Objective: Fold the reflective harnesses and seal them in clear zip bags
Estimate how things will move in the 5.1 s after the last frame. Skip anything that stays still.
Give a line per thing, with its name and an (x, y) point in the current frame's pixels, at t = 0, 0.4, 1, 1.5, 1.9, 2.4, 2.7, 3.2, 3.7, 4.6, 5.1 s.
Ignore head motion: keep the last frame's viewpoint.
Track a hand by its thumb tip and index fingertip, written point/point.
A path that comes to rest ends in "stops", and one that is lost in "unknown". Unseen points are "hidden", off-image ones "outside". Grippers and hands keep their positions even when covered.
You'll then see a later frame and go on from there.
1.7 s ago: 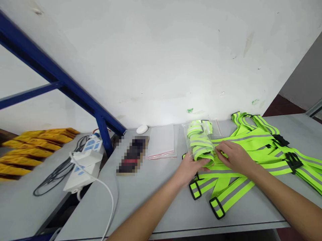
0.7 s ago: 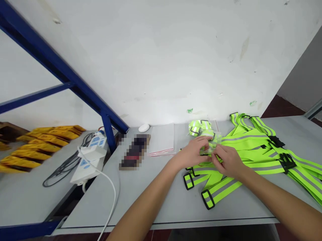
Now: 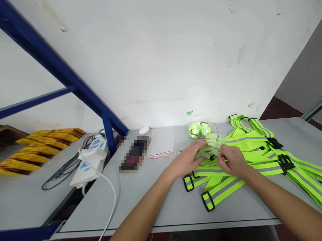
clear zip bag with folded reflective harness: (211, 147) (210, 149) (204, 147) (217, 148) (211, 152) (206, 146) (204, 146) (206, 152) (210, 159) (210, 161) (211, 163)
left hand: (203, 159)/(209, 144) (198, 154)/(192, 154) (192, 143)/(187, 145) (214, 141)/(211, 140) (203, 131)/(203, 133) (201, 138)/(200, 139) (203, 138)/(199, 134) (204, 139)/(204, 138) (206, 140)/(210, 141) (195, 139)/(196, 144) (200, 140)/(202, 142)
right hand: (219, 154)/(222, 162) (206, 169)/(213, 170) (212, 154)/(212, 154) (227, 140)/(233, 137) (210, 150)/(209, 145) (209, 150)/(208, 137) (210, 148)/(205, 140) (210, 147)/(210, 146) (219, 135)/(221, 141) (219, 135)/(218, 140) (216, 141)/(216, 143)

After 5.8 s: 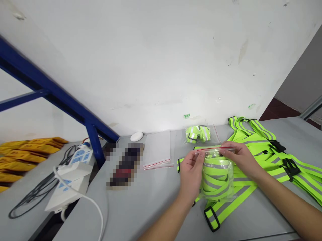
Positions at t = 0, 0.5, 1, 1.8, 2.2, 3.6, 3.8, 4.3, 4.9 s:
left hand: (204, 152)/(206, 152) (209, 151)/(210, 152) (205, 149)/(206, 150) (210, 153)/(211, 151) (213, 155)/(214, 154) (209, 154)/(209, 153) (208, 153)/(209, 153) (211, 154)/(212, 153) (210, 153)/(212, 153)
right hand: (219, 150)/(219, 152) (218, 151)/(218, 153) (225, 145)/(225, 147) (222, 150)/(222, 153) (220, 152)/(220, 156) (220, 154)/(226, 159) (221, 151)/(226, 157) (220, 154)/(222, 158) (223, 152)/(224, 157)

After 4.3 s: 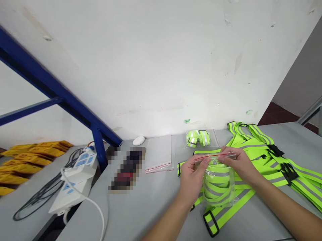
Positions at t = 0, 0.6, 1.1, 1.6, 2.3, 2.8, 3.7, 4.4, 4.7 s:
clear zip bag with folded reflective harness: (218, 180) (215, 177) (215, 177) (217, 181) (211, 180) (214, 174) (202, 134) (200, 136) (199, 138)
left hand: (209, 157)/(211, 157) (208, 156)/(211, 156) (203, 152)/(207, 150) (210, 157)/(213, 156) (200, 153)/(207, 161) (186, 146)/(193, 139) (204, 140)/(207, 126) (205, 134)/(203, 130) (204, 135)/(203, 129)
right hand: (218, 157)/(220, 161) (221, 155)/(223, 160) (220, 153)/(222, 159) (217, 162)/(216, 159) (227, 158)/(215, 157) (215, 163)/(218, 165) (203, 139)/(203, 127) (205, 137)/(206, 128) (203, 141)/(203, 130)

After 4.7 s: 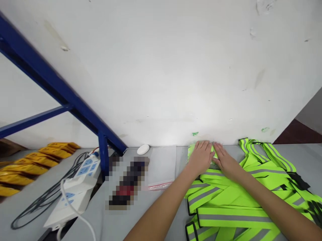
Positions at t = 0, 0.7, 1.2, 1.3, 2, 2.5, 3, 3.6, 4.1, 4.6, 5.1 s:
neon reflective harness with black buckle: (267, 212) (267, 212) (267, 212) (267, 212) (272, 198) (278, 204) (271, 199) (272, 200) (270, 196) (265, 196) (273, 199)
left hand: (214, 152)/(213, 145) (216, 152)/(214, 145) (226, 153)/(225, 143) (243, 158)/(241, 149) (291, 176)/(300, 174) (294, 175)/(306, 172) (293, 178)/(307, 178) (298, 186)/(311, 186) (305, 188)/(320, 190) (286, 160)/(272, 152) (286, 149)/(281, 146)
right hand: (212, 158)/(213, 145) (214, 160)/(215, 143) (253, 176)/(249, 162) (283, 187)/(277, 174) (308, 201)/(314, 199) outside (319, 194)/(313, 197) (319, 194)/(321, 198) (315, 191)/(319, 199) outside outside

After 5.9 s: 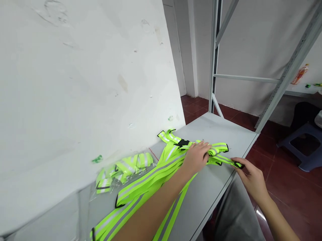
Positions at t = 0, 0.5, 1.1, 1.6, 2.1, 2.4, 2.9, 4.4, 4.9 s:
neon reflective harness with black buckle: (184, 169) (183, 169) (183, 169) (179, 169) (179, 171) (178, 171) (177, 173) (169, 182) (169, 179)
left hand: (207, 152)/(211, 145) (216, 163)/(214, 145) (214, 164)/(216, 153) (207, 165)/(212, 164) (205, 162)/(209, 163) (204, 161)/(208, 161) (192, 157)/(189, 144) outside/(124, 212) outside
right hand: (236, 167)/(232, 161) (244, 175)/(235, 178) (227, 160)/(225, 155) (194, 141)/(196, 141) (191, 145)/(195, 142) (192, 144)/(195, 140) (190, 147)/(195, 141) (177, 139)/(183, 132) (180, 136)/(185, 129)

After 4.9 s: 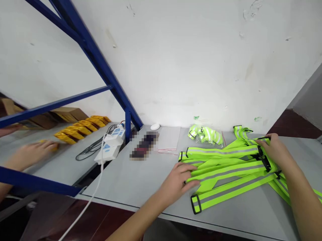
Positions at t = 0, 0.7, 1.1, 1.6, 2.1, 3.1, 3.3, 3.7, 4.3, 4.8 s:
neon reflective harness with black buckle: (231, 165) (227, 165) (237, 160) (237, 155) (211, 158) (215, 160) (216, 161) (213, 157) (214, 160) (207, 159)
left hand: (198, 182)/(191, 185) (249, 177)/(247, 157) (271, 164)/(258, 148) (245, 165)/(242, 143) (203, 169)/(207, 157) (212, 167)/(208, 168) (212, 171)/(211, 170) (212, 162)/(204, 145) (207, 160)/(209, 148) (205, 158)/(201, 139)
right hand: (257, 139)/(265, 137) (252, 144)/(260, 135) (257, 139)/(254, 136) (248, 143)/(244, 130) (214, 162)/(213, 146) (213, 155)/(217, 148) (214, 160)/(215, 157) (218, 145)/(222, 146) (221, 157)/(218, 151) (214, 159)/(214, 156)

